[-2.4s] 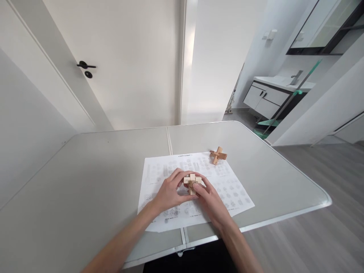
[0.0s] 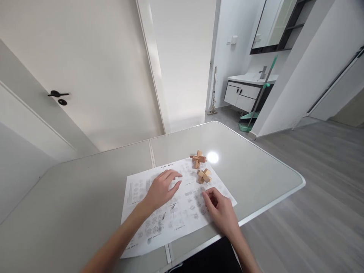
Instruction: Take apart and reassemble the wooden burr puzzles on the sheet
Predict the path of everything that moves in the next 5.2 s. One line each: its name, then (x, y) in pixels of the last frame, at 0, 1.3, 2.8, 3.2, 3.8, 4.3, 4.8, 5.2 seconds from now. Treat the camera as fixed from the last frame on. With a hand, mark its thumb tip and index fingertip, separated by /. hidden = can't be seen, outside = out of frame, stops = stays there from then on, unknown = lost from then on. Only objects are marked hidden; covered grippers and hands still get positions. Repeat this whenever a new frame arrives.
dark wooden notched slat: (198, 159) (191, 181) (189, 202) (188, 201) (187, 204) (188, 203) (186, 207) (183, 205)
dark wooden slotted slat marked 2: (197, 161) (192, 188) (191, 209) (189, 208) (189, 210) (189, 208) (193, 210) (188, 206)
dark wooden notched slat marked 3: (201, 159) (197, 182) (194, 203) (193, 204) (192, 206) (192, 204) (195, 206) (192, 202)
left hand: (179, 181)/(183, 178) (183, 182)/(187, 183) (195, 227)/(192, 192) (193, 225)/(190, 191) (192, 228)/(190, 192) (192, 226)/(190, 191) (200, 236)/(194, 191) (199, 223)/(190, 188)
right hand: (203, 192)/(206, 202) (204, 194)/(204, 196) (200, 205)/(193, 204) (200, 206)/(195, 203) (200, 207)/(197, 208) (200, 207)/(197, 208) (199, 209)/(199, 212) (203, 205)/(201, 201)

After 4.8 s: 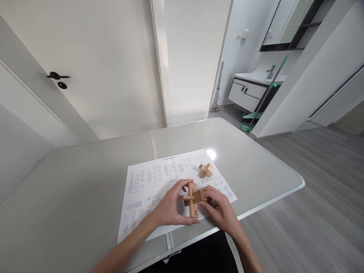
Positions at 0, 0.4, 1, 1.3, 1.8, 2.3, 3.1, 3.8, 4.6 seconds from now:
dark wooden notched slat: (187, 198) (184, 196) (187, 200) (186, 199) (185, 199) (183, 201) (159, 173) (143, 174) (143, 174)
dark wooden notched slat marked 3: (196, 197) (194, 193) (192, 203) (191, 202) (192, 201) (191, 203) (189, 201) (189, 201) (193, 200)
left hand: (200, 225)/(196, 183) (199, 214)/(192, 180) (199, 221)/(197, 188) (204, 227)/(198, 186) (204, 229)/(195, 180) (198, 218)/(193, 181) (166, 179)/(152, 163) (150, 179)/(140, 168) (186, 196)/(195, 183)
right hand: (199, 200)/(199, 204) (204, 197)/(202, 193) (202, 196)/(207, 208) (201, 195)/(210, 210) (203, 195)/(208, 210) (202, 197)/(207, 213) (201, 197)/(208, 212) (200, 196)/(208, 212) (206, 194)/(210, 210)

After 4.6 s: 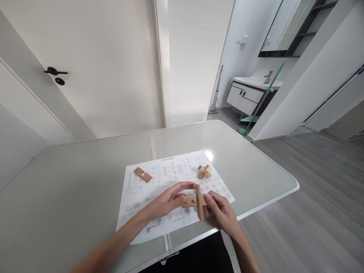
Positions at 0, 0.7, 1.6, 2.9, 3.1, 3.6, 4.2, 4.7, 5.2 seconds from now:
dark wooden slotted slat marked 2: (199, 202) (201, 200) (200, 199) (156, 181) (137, 178) (130, 181) (138, 183) stops
dark wooden notched slat marked 3: (193, 201) (196, 200) (197, 200) (197, 194) (196, 193) (164, 171) (147, 170) stops
left hand: (186, 197)/(195, 184) (191, 200)/(204, 184) (192, 199)/(202, 190) (159, 174)/(159, 167) (141, 170)/(142, 166) (128, 175)/(132, 172) (133, 181)/(137, 177) (133, 181)/(134, 177) (132, 180)/(133, 177)
right hand: (206, 195)/(209, 212) (210, 192)/(213, 209) (210, 191)/(212, 209) (211, 189)/(210, 203) (208, 189)/(206, 198) (171, 170)/(173, 175) (154, 174)/(155, 176) (153, 176)/(152, 173) (151, 180)/(151, 175)

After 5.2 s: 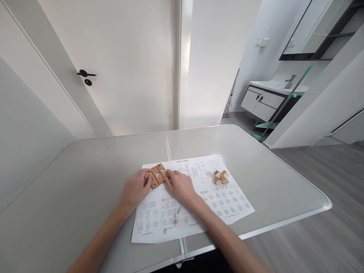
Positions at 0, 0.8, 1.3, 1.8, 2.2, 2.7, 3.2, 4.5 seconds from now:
light wooden notched block: (221, 177) (222, 176) (199, 189) (191, 191) (186, 187) (191, 194) stops
left hand: (149, 177)/(150, 174) (158, 180)/(159, 180) (195, 190)/(201, 186) (193, 199)/(193, 182) (190, 194)/(187, 178) (194, 204)/(192, 182) (196, 213)/(196, 185) (196, 209)/(194, 183)
right hand: (167, 178)/(167, 174) (223, 179)/(227, 180) (209, 191)/(205, 190) (194, 197)/(195, 199) (191, 194)/(189, 190) (196, 202)/(197, 197) (200, 207)/(202, 199) (209, 195)/(210, 185)

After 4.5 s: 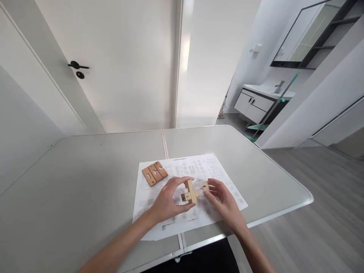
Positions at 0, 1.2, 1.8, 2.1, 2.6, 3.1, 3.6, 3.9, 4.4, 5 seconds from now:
light wooden notched block: (191, 192) (188, 189) (190, 195) (190, 195) (184, 198) (178, 193) (157, 188) stops
light wooden notched block: (205, 187) (202, 191) (202, 191) (201, 193) (189, 196) (181, 192) (163, 187) stops
light wooden notched block: (188, 196) (201, 193) (207, 197) (206, 196) (193, 196) (184, 191) (169, 186) stops
left hand: (194, 205)/(192, 180) (193, 199)/(190, 179) (194, 205)/(193, 185) (194, 205)/(195, 185) (196, 210)/(195, 184) (188, 200)/(189, 185) (165, 174)/(168, 170) (139, 157)/(139, 158) (143, 161)/(142, 161) (152, 165)/(149, 162)
right hand: (206, 191)/(207, 182) (209, 196)/(204, 192) (214, 185)/(211, 191) (206, 181)/(204, 185) (194, 184)/(191, 185) (203, 196)/(200, 191) (203, 196)/(199, 195) (202, 196)/(199, 197) stops

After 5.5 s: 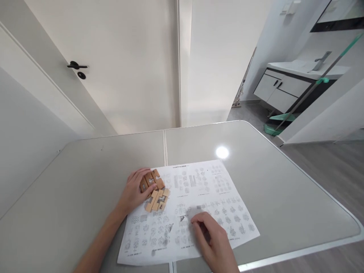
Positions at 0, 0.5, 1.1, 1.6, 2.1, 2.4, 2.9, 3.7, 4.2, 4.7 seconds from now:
dark wooden notched slat: (150, 180) (149, 183) (146, 186) (147, 186) (148, 187) (148, 187) (147, 186) (147, 188) (145, 190) (157, 203)
dark wooden slotted slat marked 2: (144, 185) (143, 188) (142, 191) (143, 190) (144, 190) (143, 189) (143, 191) (144, 193) (141, 194) (150, 207)
dark wooden notched slat marked 3: (158, 179) (157, 181) (155, 183) (155, 182) (156, 182) (156, 182) (155, 181) (156, 183) (153, 182) (169, 196)
left hand: (154, 184)/(152, 173) (155, 187)/(152, 172) (157, 189)/(153, 174) (159, 189)/(153, 173) (160, 188)/(155, 172) (160, 190)/(155, 172) (159, 190)/(152, 171) (160, 191)/(155, 172) (159, 189)/(153, 170) (173, 208)/(167, 181)

